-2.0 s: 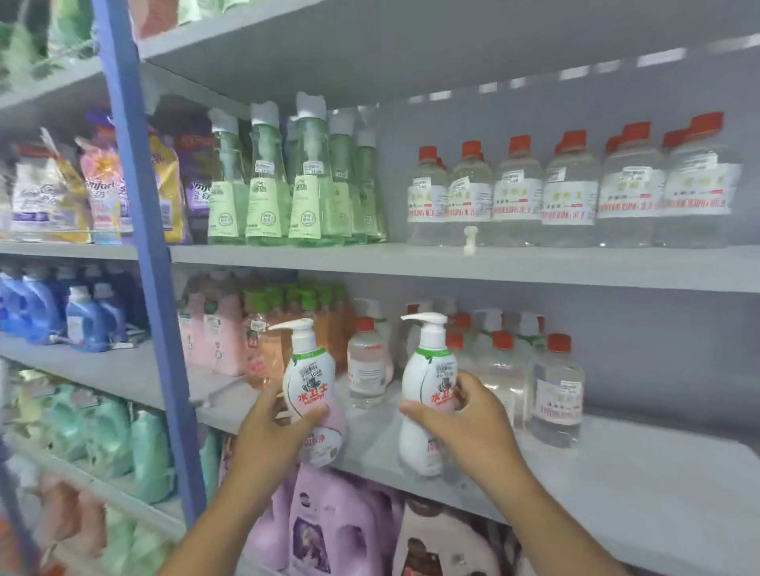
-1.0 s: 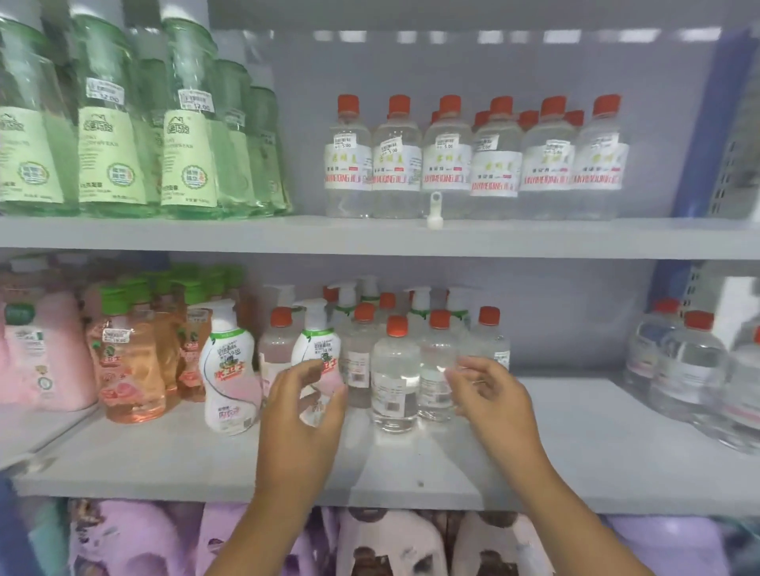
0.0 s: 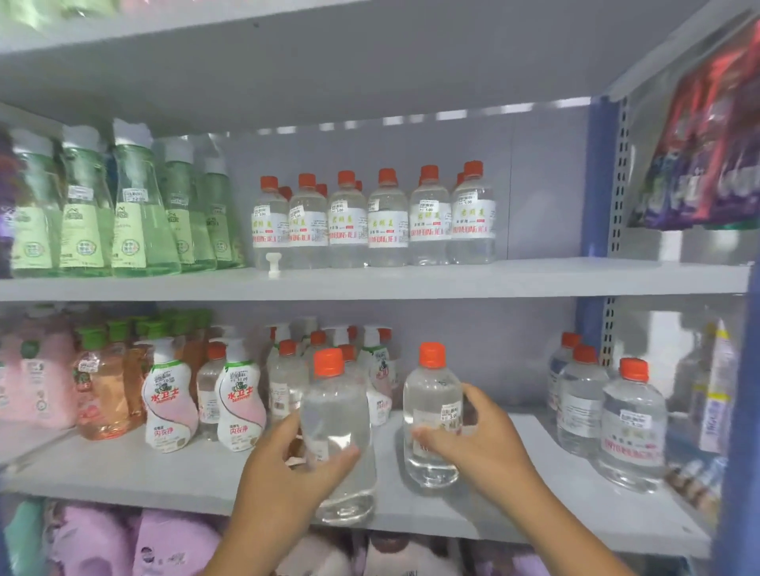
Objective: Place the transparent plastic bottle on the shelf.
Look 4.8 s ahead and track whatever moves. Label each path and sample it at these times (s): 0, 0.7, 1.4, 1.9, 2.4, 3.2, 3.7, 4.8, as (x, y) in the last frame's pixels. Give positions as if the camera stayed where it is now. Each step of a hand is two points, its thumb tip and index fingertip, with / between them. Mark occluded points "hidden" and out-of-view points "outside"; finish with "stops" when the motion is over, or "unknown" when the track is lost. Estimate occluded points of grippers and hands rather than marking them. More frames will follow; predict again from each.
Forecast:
clear bottle with red cap: (337, 439) (421, 213) (432, 223) (432, 226) (434, 223) (432, 221) (432, 220) (428, 212)
clear bottle with red cap: (432, 418) (513, 202) (488, 214) (486, 216) (487, 217) (484, 215) (484, 216) (487, 202)
left hand: (364, 454)/(344, 415) (457, 198)/(440, 203) (457, 214)/(444, 215) (452, 152)/(432, 167) (463, 165)/(444, 173) (447, 165)/(433, 175) (444, 175)/(430, 176) (333, 329)/(319, 305)
right hand: (415, 436)/(433, 396) (493, 202)/(507, 199) (467, 219)/(494, 197) (487, 149)/(486, 165) (475, 166)/(478, 176) (474, 166)/(481, 173) (476, 174)/(479, 181) (429, 345)/(431, 315)

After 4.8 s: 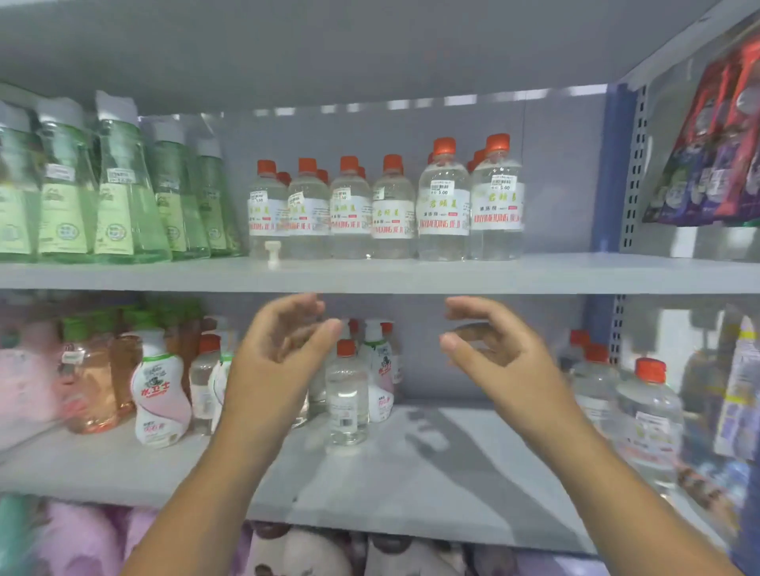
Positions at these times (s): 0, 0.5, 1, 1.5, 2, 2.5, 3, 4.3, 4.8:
clear bottle with red cap: (346, 395) (348, 394) (219, 434) (226, 429) (179, 251) (313, 202) (333, 211) (344, 211) (344, 211)
clear bottle with red cap: hidden (273, 378) (280, 377) (291, 413) (303, 286) (372, 193) (374, 205) (391, 208) (393, 209)
left hand: (339, 327)/(323, 300) (352, 401)/(332, 378) (207, 450)/(190, 411) (222, 445)/(208, 405) (153, 257)/(155, 209) (330, 178)/(301, 170) (342, 203)/(326, 174) (347, 235)/(344, 224) (353, 248)/(339, 224)
right hand: (442, 345)/(444, 312) (345, 370)/(356, 371) (253, 388)/(293, 386) (273, 409)/(310, 377) (282, 299)/(311, 246) (309, 177)/(376, 174) (343, 206)/(380, 139) (371, 151)/(402, 165) (378, 154)/(394, 161)

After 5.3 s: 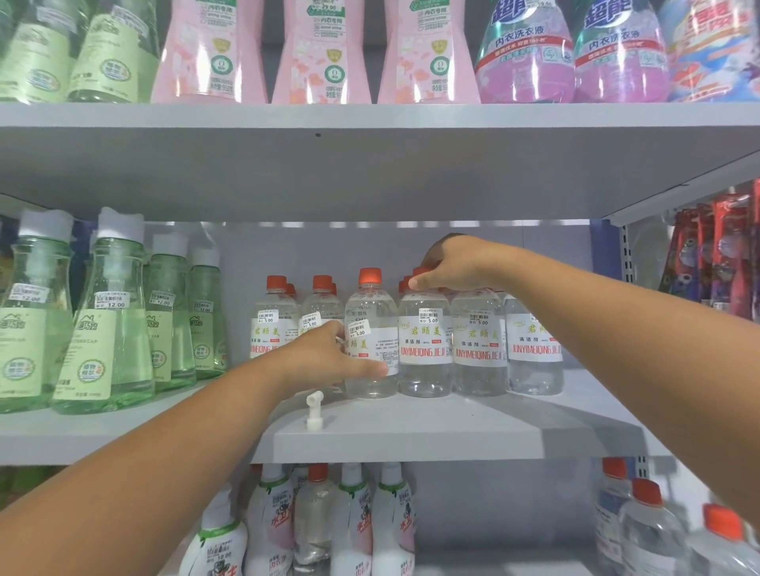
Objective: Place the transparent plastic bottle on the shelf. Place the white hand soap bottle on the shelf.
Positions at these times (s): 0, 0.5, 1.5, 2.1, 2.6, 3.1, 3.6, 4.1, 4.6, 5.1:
left hand: (385, 370)/(364, 341) (381, 371)/(368, 340) (295, 356)/(250, 309) outside outside outside outside outside outside outside
right hand: (406, 281)/(426, 286) (415, 278)/(419, 279) (402, 346)/(420, 284) outside outside outside outside outside outside outside

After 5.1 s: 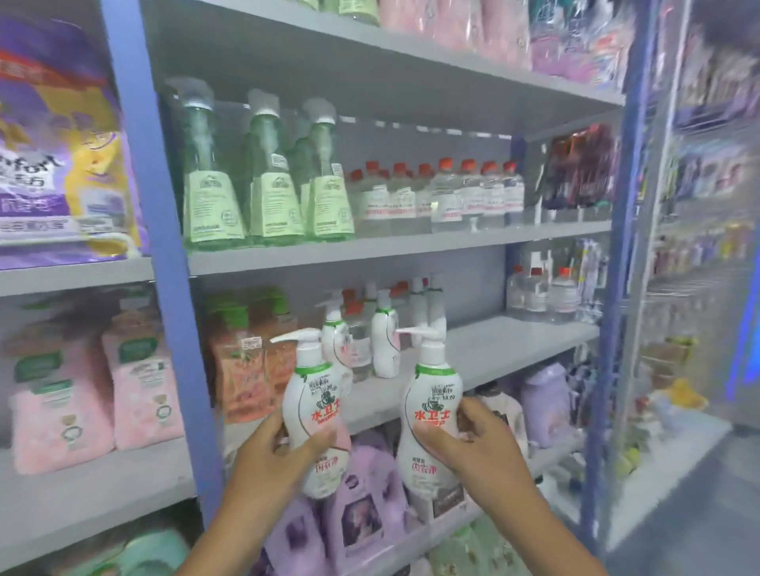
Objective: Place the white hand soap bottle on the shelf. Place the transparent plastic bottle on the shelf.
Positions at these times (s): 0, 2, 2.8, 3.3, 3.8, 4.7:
white hand soap pump bottle: (316, 422) hidden hidden (322, 354) stops
white hand soap pump bottle: (430, 422) (418, 317) stops
clear bottle with red cap: (357, 342) (435, 320) (505, 320) (544, 263) (415, 171) (382, 205)
clear bottle with red cap: (563, 296) (563, 296) (565, 297) (588, 256) (517, 165) (436, 197)
left hand: (331, 435)/(319, 414) (449, 280)/(441, 263) (540, 321)/(519, 299) (604, 259)/(585, 231) (484, 165)/(458, 151) (427, 201)/(415, 194)
right hand: (415, 428)/(424, 413) (522, 307)/(521, 300) (555, 300)/(562, 290) (586, 267)/(581, 248) (509, 162)/(501, 147) (421, 196)/(422, 148)

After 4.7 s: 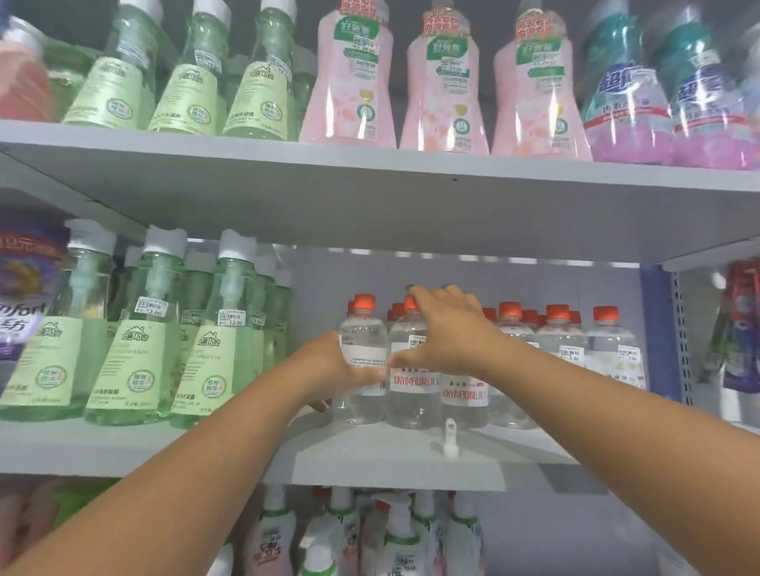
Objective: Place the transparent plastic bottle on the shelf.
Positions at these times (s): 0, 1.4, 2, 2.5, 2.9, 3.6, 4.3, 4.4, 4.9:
white hand soap pump bottle: (318, 558) (318, 558) (318, 558) (318, 558) outside outside stops
clear bottle with red cap: outside outside outside outside outside outside outside outside (671, 370)
clear bottle with red cap: (679, 552) (679, 552) (679, 552) (679, 552) (679, 552) (679, 552) outside outside (731, 372)
left hand: (392, 369)/(374, 356) (381, 391)/(350, 361) (379, 386)/(349, 357) outside/(313, 573) outside outside outside outside (758, 369)/(675, 354)
right hand: (385, 359)/(409, 285) (397, 310)/(411, 312) (398, 308)/(404, 301) outside outside outside outside outside outside/(733, 372)

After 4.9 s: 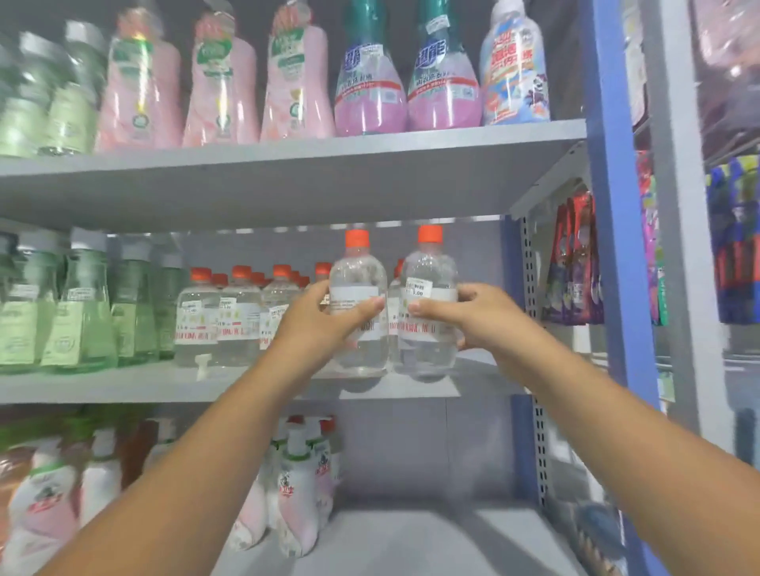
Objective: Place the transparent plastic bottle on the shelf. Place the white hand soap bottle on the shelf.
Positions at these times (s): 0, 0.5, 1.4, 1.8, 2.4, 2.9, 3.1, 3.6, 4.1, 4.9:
white hand soap pump bottle: (298, 499) (298, 499) (298, 499) (298, 499) (298, 499) (298, 499) (293, 490) (382, 481) (393, 474) (393, 474)
white hand soap pump bottle: (249, 513) (249, 513) (249, 513) (249, 513) (249, 513) (249, 513) (249, 513) (209, 486) (178, 484) (178, 484)
clear bottle with red cap: (429, 303) (411, 311) (414, 312) stops
white hand soap pump bottle: (276, 468) (276, 468) (276, 468) (276, 468) (276, 468) (276, 468) (276, 468) (276, 468) (276, 468) (139, 515)
white hand soap pump bottle: (316, 466) (316, 466) (316, 466) (316, 466) (316, 466) (316, 466) (316, 466) (316, 466) (316, 466) (438, 505)
left hand: (387, 296)/(366, 291) (387, 311)/(359, 307) (376, 337)/(351, 316) (379, 337)/(353, 314) (386, 336)/(356, 308) (186, 480)/(183, 469) (194, 506)/(188, 494) (228, 485)/(205, 485) (275, 473)/(263, 454) (151, 507)/(142, 487)
right hand: (409, 309)/(414, 302) (400, 317)/(408, 312) (409, 351)/(419, 322) (408, 348)/(417, 321) (405, 348)/(414, 323) (307, 492)/(317, 471) (263, 505)/(295, 485) (372, 484)/(382, 483) (290, 486)/(317, 460) (397, 510)/(433, 484)

